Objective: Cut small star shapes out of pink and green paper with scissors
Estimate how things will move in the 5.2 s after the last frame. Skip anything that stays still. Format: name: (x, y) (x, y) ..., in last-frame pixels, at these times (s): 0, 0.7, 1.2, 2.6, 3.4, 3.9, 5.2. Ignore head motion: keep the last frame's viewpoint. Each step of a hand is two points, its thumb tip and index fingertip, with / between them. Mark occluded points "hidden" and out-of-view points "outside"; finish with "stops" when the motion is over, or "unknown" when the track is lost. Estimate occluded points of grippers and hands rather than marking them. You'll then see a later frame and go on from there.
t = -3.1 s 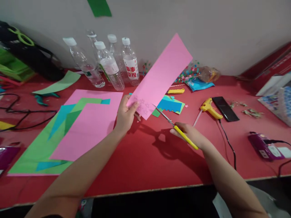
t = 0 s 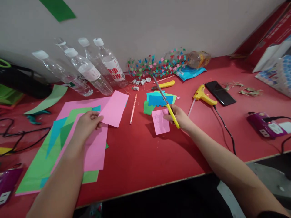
yellow-handled scissors: (167, 105) (167, 105) (172, 106) (162, 126) (162, 125) (161, 125) (160, 127)
pink paper with drawn stars: (161, 121) (152, 124) (148, 118) (125, 111) (125, 111) (126, 111) (133, 115)
plain pink paper strip: (114, 108) (109, 111) stops
left hand: (104, 116)/(100, 116) (156, 126)/(156, 123) (153, 122)/(157, 129) (137, 111)/(142, 115) (136, 112)/(141, 117) stops
right hand: (164, 116)/(169, 112) (159, 118)/(165, 113) (158, 119)/(166, 115) (155, 133)/(167, 134) (154, 133)/(166, 133) (154, 133)/(167, 133) (154, 131)/(161, 139)

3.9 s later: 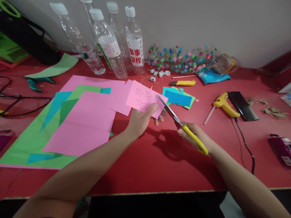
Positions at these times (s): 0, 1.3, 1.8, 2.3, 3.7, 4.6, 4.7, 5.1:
pink paper with drawn stars: (146, 100) (155, 106) (154, 106) (153, 104) (150, 82) (152, 85) stops
left hand: (158, 103)/(162, 111) (160, 106)/(164, 112) (160, 106)/(163, 110) (157, 104)/(162, 109) (155, 97)/(151, 104) (155, 99)/(152, 107) stops
right hand: (174, 132)/(185, 136) (176, 131)/(177, 141) (174, 130)/(180, 142) (174, 129)/(181, 140) (174, 132)/(184, 136) stops

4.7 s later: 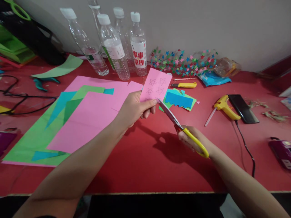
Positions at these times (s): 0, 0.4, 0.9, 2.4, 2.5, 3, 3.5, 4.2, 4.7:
pink paper with drawn stars: (156, 87) (155, 87) (155, 87) (155, 84) (155, 85) (150, 90) (151, 92) (162, 81) (163, 86)
left hand: (158, 101)/(154, 107) (158, 100)/(155, 108) (157, 101)/(153, 108) (157, 100)/(154, 108) (158, 100)/(156, 106) (163, 102)/(162, 111) (162, 103)/(160, 115) (156, 97)/(149, 102) (157, 98)/(156, 100)
right hand: (177, 133)/(185, 139) (177, 132)/(186, 139) (176, 132)/(186, 139) (181, 133)/(187, 139) (181, 133)/(186, 140) (176, 132)/(178, 143) (177, 131)/(180, 142) (179, 129)/(186, 138) (177, 132)/(185, 139)

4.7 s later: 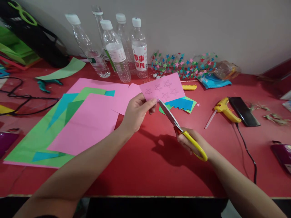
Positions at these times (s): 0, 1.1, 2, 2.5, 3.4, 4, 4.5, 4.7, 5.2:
pink paper with drawn stars: (163, 89) (167, 93) (167, 95) (166, 94) (166, 95) (165, 90) (163, 91) (163, 91) (165, 91)
left hand: (156, 100)/(156, 102) (157, 100)/(157, 104) (159, 101)/(156, 107) (158, 101)/(156, 106) (157, 103)/(158, 106) (160, 104)/(160, 107) (161, 104)/(161, 108) (160, 104)/(161, 108) (159, 103)/(159, 106)
right hand: (177, 135)/(184, 142) (178, 136)/(185, 143) (177, 136)/(184, 143) (177, 135)/(184, 142) (177, 138)/(183, 144) (174, 138)/(177, 149) (173, 137)/(177, 150) (173, 137)/(178, 150) (173, 137)/(182, 148)

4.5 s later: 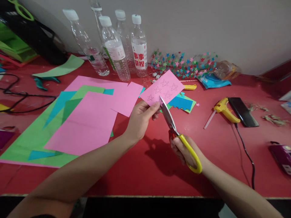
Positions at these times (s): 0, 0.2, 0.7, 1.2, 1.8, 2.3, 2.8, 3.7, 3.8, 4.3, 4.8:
yellow-handled scissors: (178, 134) (178, 135) (180, 133) (180, 132) (181, 133) (182, 133) (181, 133) (181, 133) (181, 133) (183, 132) (180, 133)
pink paper with drawn stars: (162, 90) (162, 90) (165, 90) (169, 97) (164, 101) (165, 102) (165, 104) (164, 104) (165, 104) (171, 99) (172, 98)
left hand: (160, 103)/(160, 108) (160, 103)/(161, 108) (159, 102)/(159, 105) (157, 99)/(156, 105) (155, 99)/(153, 104) (155, 100)/(154, 104) (156, 102)/(154, 107) (156, 102)/(154, 107) (156, 102)/(154, 107) (159, 103)/(155, 107) (159, 102)/(154, 108)
right hand: (173, 137)/(176, 150) (172, 137)/(177, 150) (172, 137)/(181, 148) (172, 135)/(180, 147) (174, 137)/(182, 143) (176, 138)/(182, 145) (176, 138)/(182, 145) (175, 137)/(183, 145) (175, 137)/(183, 145) (179, 136)/(181, 145) (176, 136)/(179, 147)

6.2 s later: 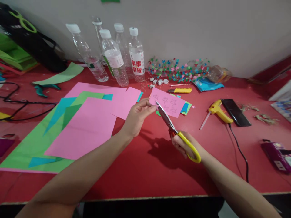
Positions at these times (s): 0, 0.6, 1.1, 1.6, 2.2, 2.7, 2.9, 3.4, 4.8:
yellow-handled scissors: (176, 132) (175, 131) (175, 132) (176, 134) stops
pink paper with drawn stars: (167, 102) (165, 103) (164, 107) (162, 109) (151, 115) (153, 114) (153, 112) (155, 113) (150, 113)
left hand: (157, 107)/(154, 111) (156, 106)/(155, 110) (153, 106)/(152, 107) (152, 106)/(150, 109) (145, 110)/(142, 115) (146, 109)/(144, 111) (148, 108)/(148, 108) (148, 110)/(147, 114) (146, 109)/(146, 111)
right hand: (171, 136)/(177, 146) (168, 136)/(176, 144) (168, 138)/(176, 145) (169, 138)/(176, 147) (169, 146)/(176, 148) (170, 139)/(176, 149) (167, 138)/(174, 149) (169, 143)/(177, 148) (169, 142)/(178, 148)

